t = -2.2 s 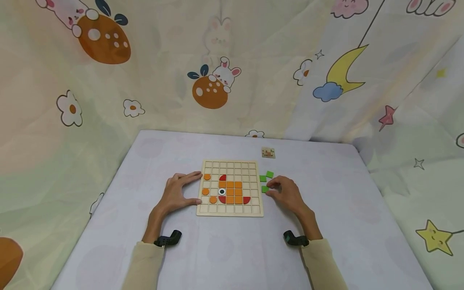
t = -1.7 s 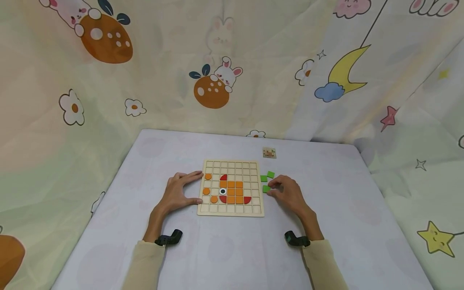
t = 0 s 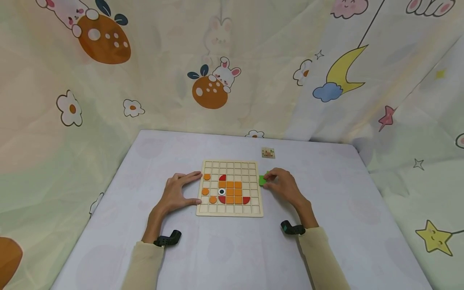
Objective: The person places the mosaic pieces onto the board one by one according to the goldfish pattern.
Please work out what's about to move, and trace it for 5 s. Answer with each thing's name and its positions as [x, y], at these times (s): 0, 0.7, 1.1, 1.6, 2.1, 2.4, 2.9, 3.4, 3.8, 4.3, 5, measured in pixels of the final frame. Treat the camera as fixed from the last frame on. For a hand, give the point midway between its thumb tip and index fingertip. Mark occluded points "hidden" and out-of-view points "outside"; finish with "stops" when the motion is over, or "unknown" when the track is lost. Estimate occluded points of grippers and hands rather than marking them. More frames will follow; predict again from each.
green square tile: [262, 182] [259, 181] [258, 181] [256, 180] stops
right hand: [266, 184] [262, 183] [261, 182] [258, 180] [257, 180] [256, 180] [255, 180] [256, 180] [260, 180] [269, 177] [274, 177]

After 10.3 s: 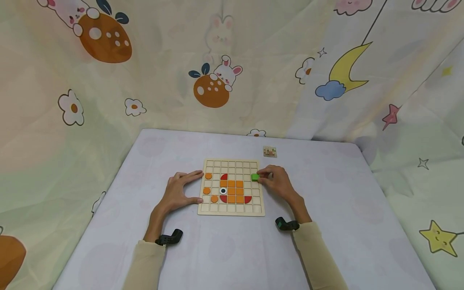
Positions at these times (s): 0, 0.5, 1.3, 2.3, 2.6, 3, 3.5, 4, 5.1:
right hand: [259, 178] [258, 179] [256, 178] [251, 178] [250, 178] [251, 178] [261, 178] [268, 179] [269, 179]

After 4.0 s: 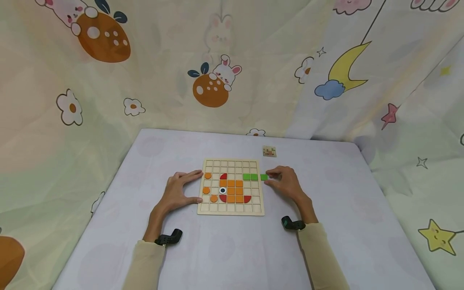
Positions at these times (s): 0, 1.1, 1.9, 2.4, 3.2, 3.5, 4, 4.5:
green square tile: [264, 177] [264, 177] [265, 178] [265, 177] [264, 175] [262, 174] [258, 172] [255, 171]
right hand: [268, 179] [268, 179] [269, 179] [270, 179] [268, 176] [267, 175] [263, 173] [259, 172]

